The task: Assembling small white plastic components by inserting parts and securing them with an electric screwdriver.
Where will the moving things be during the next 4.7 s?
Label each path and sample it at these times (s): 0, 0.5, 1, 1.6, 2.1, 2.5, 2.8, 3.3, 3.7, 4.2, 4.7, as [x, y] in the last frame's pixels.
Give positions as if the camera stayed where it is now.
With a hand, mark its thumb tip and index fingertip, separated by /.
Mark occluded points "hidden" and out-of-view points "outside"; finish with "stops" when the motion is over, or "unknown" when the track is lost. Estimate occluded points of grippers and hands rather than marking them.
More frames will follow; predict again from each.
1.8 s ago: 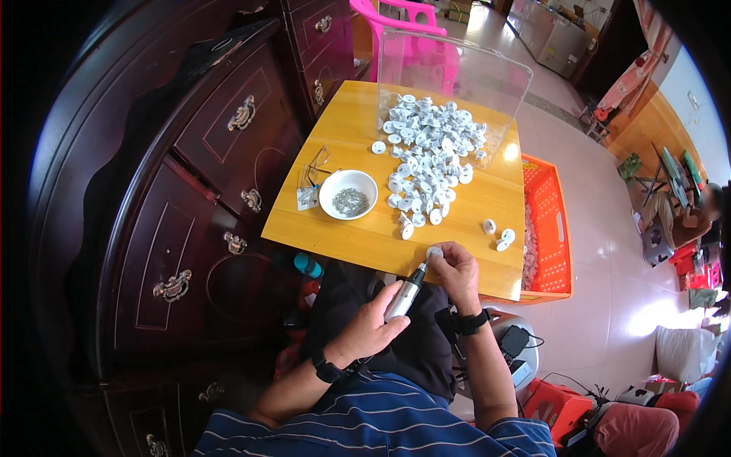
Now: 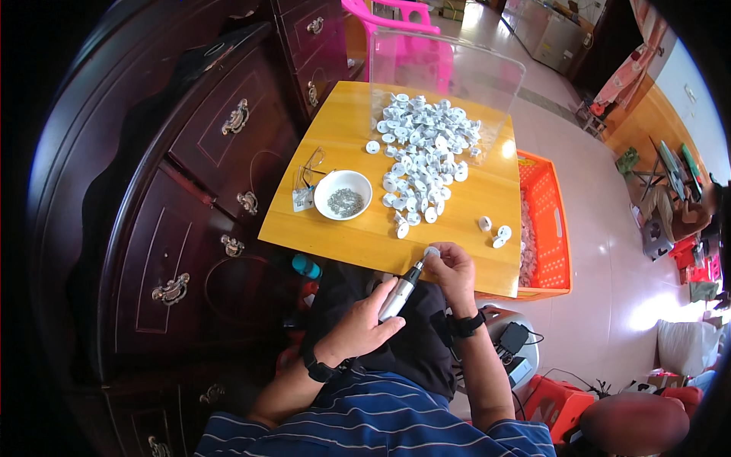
right hand: [429, 254]/[429, 249] [428, 253]/[428, 251] [428, 253]/[428, 251] [428, 253]/[428, 252] [427, 254]/[428, 251] [428, 253]/[428, 251] [427, 254]/[429, 251] [425, 257]/[427, 252] [424, 258]/[427, 252] [427, 255]/[429, 251] [439, 249]/[445, 237]

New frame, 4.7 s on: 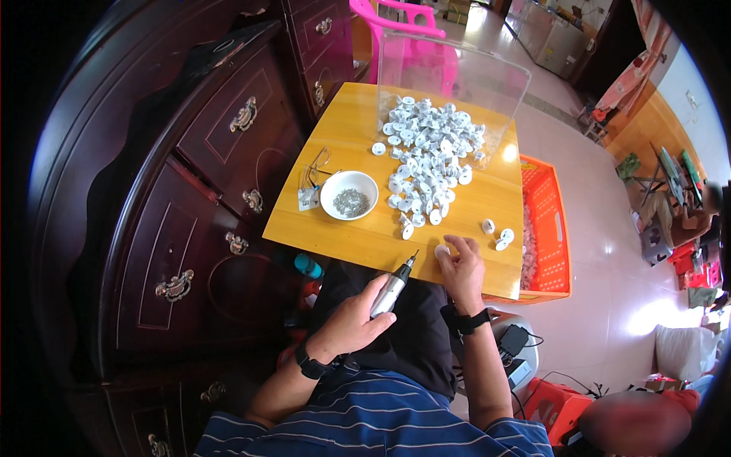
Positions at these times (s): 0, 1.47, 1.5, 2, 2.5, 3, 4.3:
silver electric screwdriver: [391, 290] [385, 306] [385, 306] [385, 312] [385, 314] [391, 318] [397, 297]
left hand: [393, 316]/[388, 275] [381, 333]/[382, 286] [379, 335]/[381, 287] [375, 342]/[382, 293] [375, 341]/[383, 295] [388, 348]/[393, 301] [395, 326]/[392, 281]
right hand: [442, 250]/[448, 238] [428, 262]/[426, 258] [428, 265]/[425, 261] [432, 271]/[430, 264] [433, 271]/[432, 264] [432, 277]/[430, 264] [443, 256]/[445, 242]

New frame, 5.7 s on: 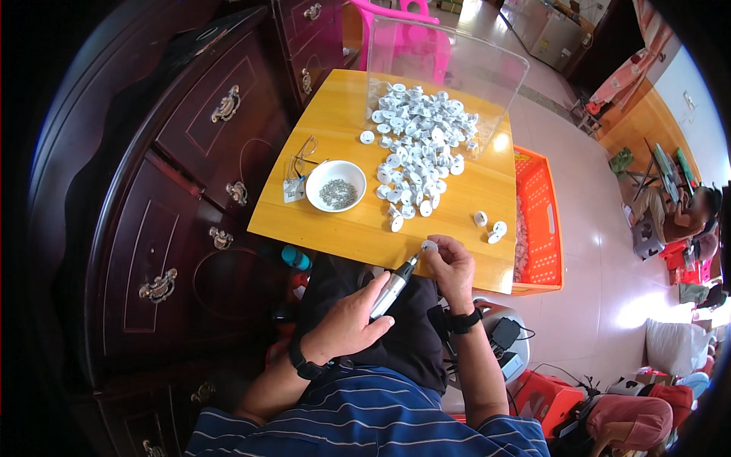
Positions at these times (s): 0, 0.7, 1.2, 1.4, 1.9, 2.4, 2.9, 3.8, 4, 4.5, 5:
silver electric screwdriver: [392, 290] [391, 290] [390, 289] [390, 289] [391, 288] [392, 290] [384, 296] [349, 310] [346, 305] stops
round white plastic part: [429, 247] [427, 248] [425, 249] [426, 249] [425, 248] [433, 245] [480, 235] stops
left hand: [390, 320]/[387, 272] [390, 320]/[385, 273] [388, 319]/[384, 274] [387, 317]/[385, 274] [388, 316]/[387, 273] [392, 321]/[391, 277] [384, 326]/[382, 284] [353, 338]/[345, 297] [350, 334]/[343, 292] [351, 332]/[345, 292] [349, 330]/[341, 288]
right hand: [428, 248]/[430, 241] [426, 252]/[429, 243] [425, 253]/[427, 244] [426, 252]/[427, 244] [424, 253]/[426, 245] [432, 248]/[432, 239] [484, 240]/[489, 229] [341, 191]/[344, 187] [339, 191]/[343, 187] [340, 185]/[340, 177] [336, 188]/[341, 185]

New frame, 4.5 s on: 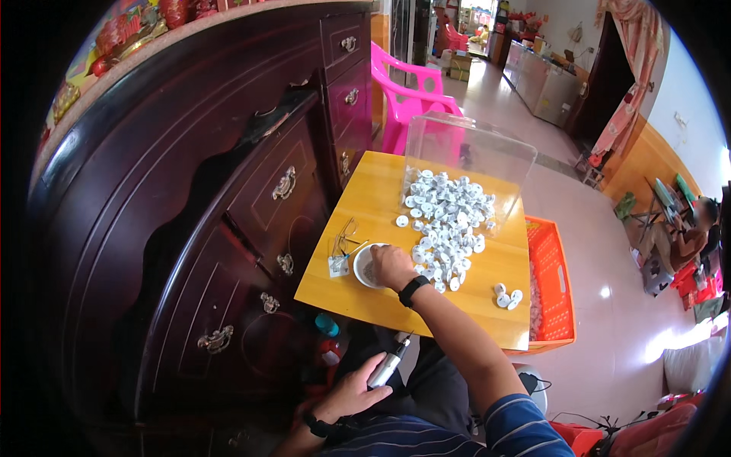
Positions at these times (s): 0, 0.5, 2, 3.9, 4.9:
silver electric screwdriver: [387, 366] [383, 365] [412, 359] [435, 291] [407, 299]
left hand: [390, 390]/[383, 356] [388, 388]/[381, 352] [412, 387]/[410, 350] [432, 315]/[438, 272] [406, 327]/[408, 283]
right hand: [377, 262]/[377, 255] [374, 265]/[378, 262] [445, 316]/[444, 315] [298, 406]/[286, 406] [391, 364]/[389, 364]

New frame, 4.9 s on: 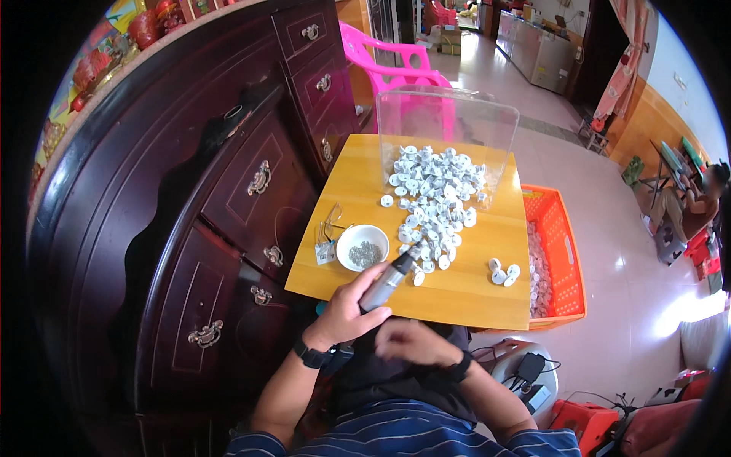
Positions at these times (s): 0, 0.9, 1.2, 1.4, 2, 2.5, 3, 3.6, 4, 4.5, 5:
silver electric screwdriver: [386, 282] [376, 318] [385, 324] [391, 324] [398, 327] [398, 326] [399, 325] [399, 325] [399, 325] stops
round white plastic part: [419, 278] [418, 281] [434, 284] [448, 282] [439, 282] [436, 283] [435, 283] [432, 284] [432, 285] [434, 286] [445, 286]
left hand: [387, 311]/[387, 265] [379, 345]/[373, 307] [387, 352]/[385, 312] [393, 354]/[390, 313] [400, 355]/[394, 313] [400, 354]/[395, 313] [401, 352]/[396, 311] [399, 349]/[396, 310] [400, 348]/[397, 314] [401, 347]/[399, 314] [406, 353]/[404, 317]
right hand: [379, 350]/[379, 350] [420, 284]/[427, 278] [436, 283]/[436, 278] [451, 279]/[444, 275] [438, 285]/[436, 278] [434, 287]/[433, 281] [433, 287]/[431, 282] [431, 290]/[429, 284] [429, 291]/[428, 286] [430, 289]/[428, 285] [444, 286]/[440, 283]

